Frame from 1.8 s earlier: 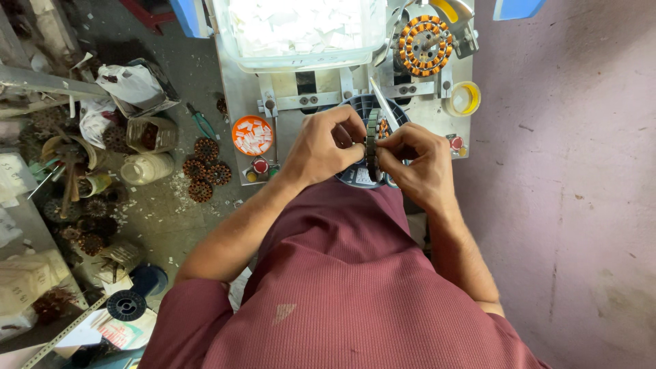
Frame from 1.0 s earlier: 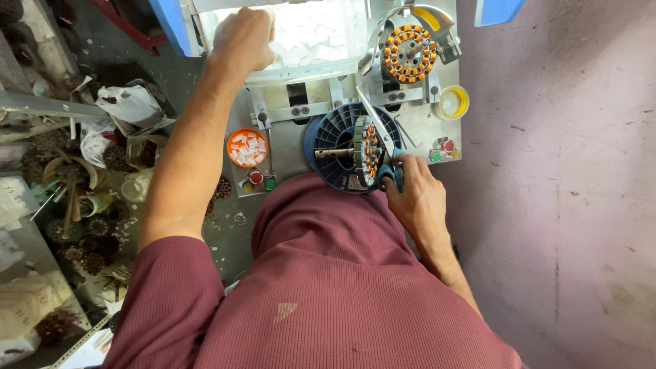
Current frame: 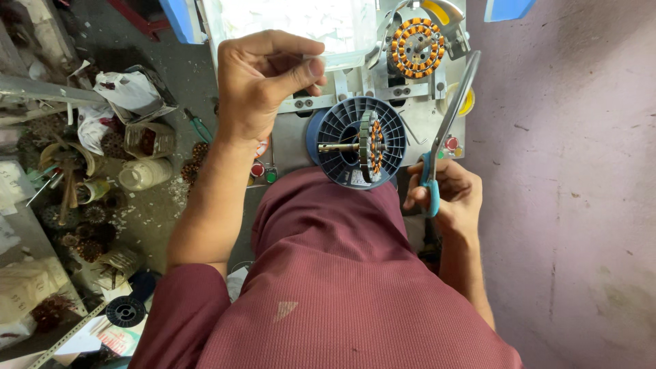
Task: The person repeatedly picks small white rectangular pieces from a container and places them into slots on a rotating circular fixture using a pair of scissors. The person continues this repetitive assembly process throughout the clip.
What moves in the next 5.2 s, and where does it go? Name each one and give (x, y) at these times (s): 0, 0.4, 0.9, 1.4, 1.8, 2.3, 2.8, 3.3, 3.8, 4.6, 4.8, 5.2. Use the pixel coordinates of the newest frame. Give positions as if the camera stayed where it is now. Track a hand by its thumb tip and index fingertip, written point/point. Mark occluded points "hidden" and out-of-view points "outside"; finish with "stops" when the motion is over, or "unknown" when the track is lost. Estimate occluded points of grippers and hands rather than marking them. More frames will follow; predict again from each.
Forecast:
scissors with teal handles: (437, 146) (378, 152) (376, 151) (381, 152) (397, 146) (383, 120) stops
small white insulation piece: (324, 60) (354, 69) (354, 70) (354, 74) (365, 98) (396, 158) (384, 161) (381, 127) (372, 142) hidden hidden hidden
left hand: (324, 59)/(321, 46) (348, 72)/(344, 66) (350, 75)/(346, 67) (351, 80)/(347, 73) (367, 111)/(367, 90) (392, 161)/(390, 153) (374, 165)/(375, 163) (377, 177)/(372, 88) (379, 176)/(374, 106) (357, 141)/(361, 138) (359, 142)/(360, 142) (358, 143)/(360, 144)
right hand: (412, 192)/(415, 165) (369, 198)/(371, 177) (367, 200)/(370, 180) (376, 199)/(377, 179) (396, 170)/(407, 151) (402, 161)/(405, 157) (387, 164)/(389, 158) (387, 131)/(389, 118) (377, 145)/(377, 138) (375, 144)/(377, 138) (377, 144)/(378, 140) (378, 150)/(381, 145)

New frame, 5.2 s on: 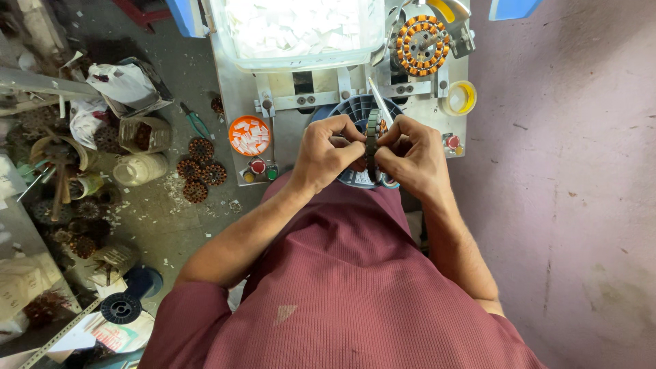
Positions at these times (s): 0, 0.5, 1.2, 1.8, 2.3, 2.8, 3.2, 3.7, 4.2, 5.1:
scissors with teal handles: (390, 121) (390, 121) (390, 121) (390, 121) (403, 145) (437, 143) (398, 152) (376, 155) (380, 157) (387, 156)
small white insulation piece: hidden hidden hidden hidden (296, 19) (327, 63) (352, 73) (357, 72) (356, 75) (361, 78)
left hand: (361, 144)/(363, 145) (361, 147)/(361, 147) (346, 97)/(352, 87) (269, 36)/(277, 25) (294, 15)/(291, 7) (325, 75)/(319, 49) (353, 76)/(349, 66) (354, 78)/(350, 67) (353, 82)/(350, 71) (357, 87)/(356, 75)
right hand: (381, 151)/(384, 146) (382, 145)/(386, 144) (387, 151)/(388, 145) (395, 175)/(406, 158) (389, 180)/(408, 166) (412, 184)/(421, 167) (377, 207)/(378, 182) (363, 202)/(369, 184) (368, 205)/(376, 186) (378, 205)/(384, 189)

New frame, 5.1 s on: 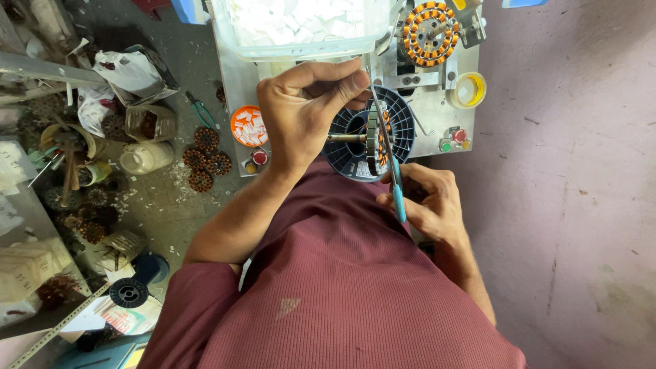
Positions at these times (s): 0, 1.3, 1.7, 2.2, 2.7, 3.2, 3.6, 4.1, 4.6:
scissors with teal handles: (390, 150) (402, 129) stops
small white insulation piece: (364, 67) (409, 146) (403, 151) (404, 156) (409, 154) (393, 157) (396, 126) (386, 131) hidden
left hand: (360, 77)/(359, 64) (402, 151)/(401, 148) (392, 157)/(396, 152) (397, 160)/(400, 155) (401, 164)/(407, 152) (385, 162)/(385, 161) (387, 183)/(391, 85) (392, 176)/(390, 93) (368, 139)/(368, 133)
right hand: (380, 200)/(387, 183) (415, 152)/(420, 145) (405, 158)/(409, 151) (413, 156)/(419, 150) (413, 160)/(418, 155) (394, 157)/(401, 146) (401, 131)/(404, 118) (391, 137)/(392, 131) (389, 148)/(396, 125)

